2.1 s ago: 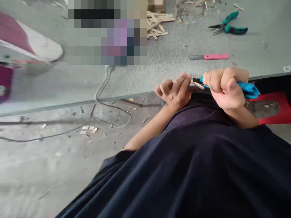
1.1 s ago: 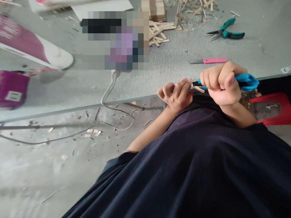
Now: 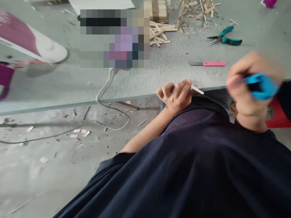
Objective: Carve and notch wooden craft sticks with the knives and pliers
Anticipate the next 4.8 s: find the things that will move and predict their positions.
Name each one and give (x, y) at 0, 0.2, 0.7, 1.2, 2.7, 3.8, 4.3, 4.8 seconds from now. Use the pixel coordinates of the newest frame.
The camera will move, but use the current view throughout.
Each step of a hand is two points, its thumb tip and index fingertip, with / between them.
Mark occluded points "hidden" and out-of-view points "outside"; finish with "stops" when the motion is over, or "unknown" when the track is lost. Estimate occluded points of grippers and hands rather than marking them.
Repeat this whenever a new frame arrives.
blue utility knife: (212, 94) (209, 98) (195, 100) (252, 96) (219, 68) (218, 67) (221, 68) (208, 56)
wooden craft stick: (195, 88) (195, 88) (189, 83) (189, 82) (189, 88) (193, 85) (193, 85) (197, 83)
left hand: (193, 90)/(188, 83) (193, 92)/(189, 82) (193, 94)/(189, 84) (193, 94)/(186, 90) (189, 93)/(185, 90) (199, 20)/(217, 56) unknown

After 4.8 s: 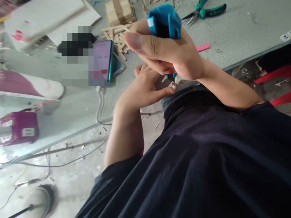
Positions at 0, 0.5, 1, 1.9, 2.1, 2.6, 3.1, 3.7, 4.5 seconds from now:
blue utility knife: (167, 44) (192, 37) (190, 43) (190, 47) (189, 48) (189, 47) (187, 47) (186, 53) (176, 48)
wooden craft stick: (176, 80) (171, 80) stops
left hand: (174, 70)/(174, 73) (178, 76)/(171, 72) (179, 80)/(171, 58) (178, 86)/(172, 72) (177, 84)/(172, 73) (178, 85)/(171, 72) (178, 85)/(173, 74) (181, 87)/(173, 75) (181, 85)/(174, 74)
right hand: (120, 37)/(160, 62) outside/(190, 39) outside/(193, 44) outside/(191, 49) unknown

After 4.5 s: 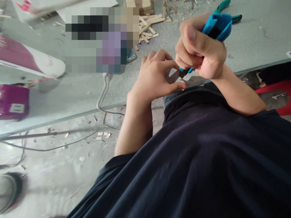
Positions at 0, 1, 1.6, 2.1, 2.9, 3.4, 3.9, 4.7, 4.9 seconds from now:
blue utility knife: (205, 46) (240, 46) (228, 52) (213, 57) (207, 57) (206, 56) (212, 74) (220, 82) (231, 75)
wooden craft stick: (181, 78) (184, 72) (189, 79) (187, 77) (189, 78) (189, 77) (191, 81) stops
left hand: (190, 84)/(183, 72) (181, 77)/(186, 77) (193, 97)/(190, 79) (188, 88)/(191, 78) (183, 87)/(184, 72) (181, 80)/(183, 70) (181, 84)/(183, 75) stops
right hand: (172, 15)/(204, 56) outside/(234, 40) (280, 19)/(224, 54) (230, 11)/(218, 60) (191, 36)/(212, 64) (179, 11)/(208, 58) (202, 76)/(209, 83) (249, 83)/(233, 89) unknown

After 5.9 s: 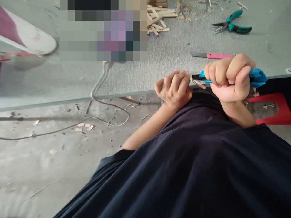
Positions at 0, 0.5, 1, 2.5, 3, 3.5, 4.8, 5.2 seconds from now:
blue utility knife: (229, 78) (228, 81) (228, 78) hidden hidden (225, 89) (230, 77) (229, 68)
left hand: (187, 85)/(188, 76) (187, 85)/(188, 75) (187, 83)/(188, 75) (189, 83)/(189, 73) (189, 84)/(189, 72) (190, 83)/(189, 72) (194, 85)/(189, 73) (194, 84)/(189, 72)
right hand: (268, 74)/(227, 82) (246, 76)/(230, 85) (240, 67)/(230, 82) unknown

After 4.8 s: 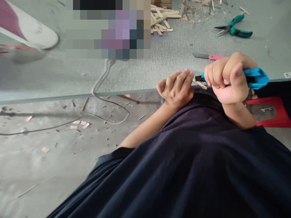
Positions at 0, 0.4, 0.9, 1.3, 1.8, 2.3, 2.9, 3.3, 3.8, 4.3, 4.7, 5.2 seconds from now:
blue utility knife: (232, 78) (231, 70) (232, 74) (233, 76) (232, 78) (232, 86) (237, 85) (231, 84) (229, 86) stops
left hand: (195, 85)/(190, 73) (194, 85)/(190, 73) (192, 86)/(189, 74) (188, 85)/(189, 77) (188, 84)/(190, 78) (187, 85)/(189, 79) (188, 85)/(189, 78) (187, 85)/(188, 79) (188, 85)/(189, 79) stops
right hand: (237, 63)/(229, 83) (230, 49)/(225, 71) (230, 60)/(224, 75) (240, 56)/(231, 75) (259, 63)/(232, 77) (254, 79)/(230, 89) (261, 74)/(235, 89) (251, 78)/(229, 89) (251, 97)/(223, 91) (246, 85)/(227, 90) (242, 89)/(225, 92) (229, 81)/(219, 90)

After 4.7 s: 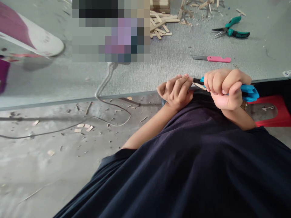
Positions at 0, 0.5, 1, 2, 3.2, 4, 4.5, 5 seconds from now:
blue utility knife: (226, 87) (225, 85) (224, 79) (232, 89) (229, 79) (286, 45) (218, 69) hidden
wooden craft stick: (197, 84) (197, 84) (199, 84) (196, 84) (198, 84) (196, 83) (187, 87) (174, 59)
left hand: (189, 86)/(189, 80) (190, 86)/(188, 80) (190, 85)/(191, 80) (190, 88)/(189, 81) (190, 86)/(188, 80) (192, 87)/(190, 81) (186, 86)/(185, 89) (172, 52)/(175, 71)
right hand: (239, 89)/(224, 92) (226, 81)/(217, 90) (214, 67)/(218, 82) (244, 90)/(231, 95) (225, 68)/(223, 82) outside/(272, 69) (220, 69)/(219, 63) unknown

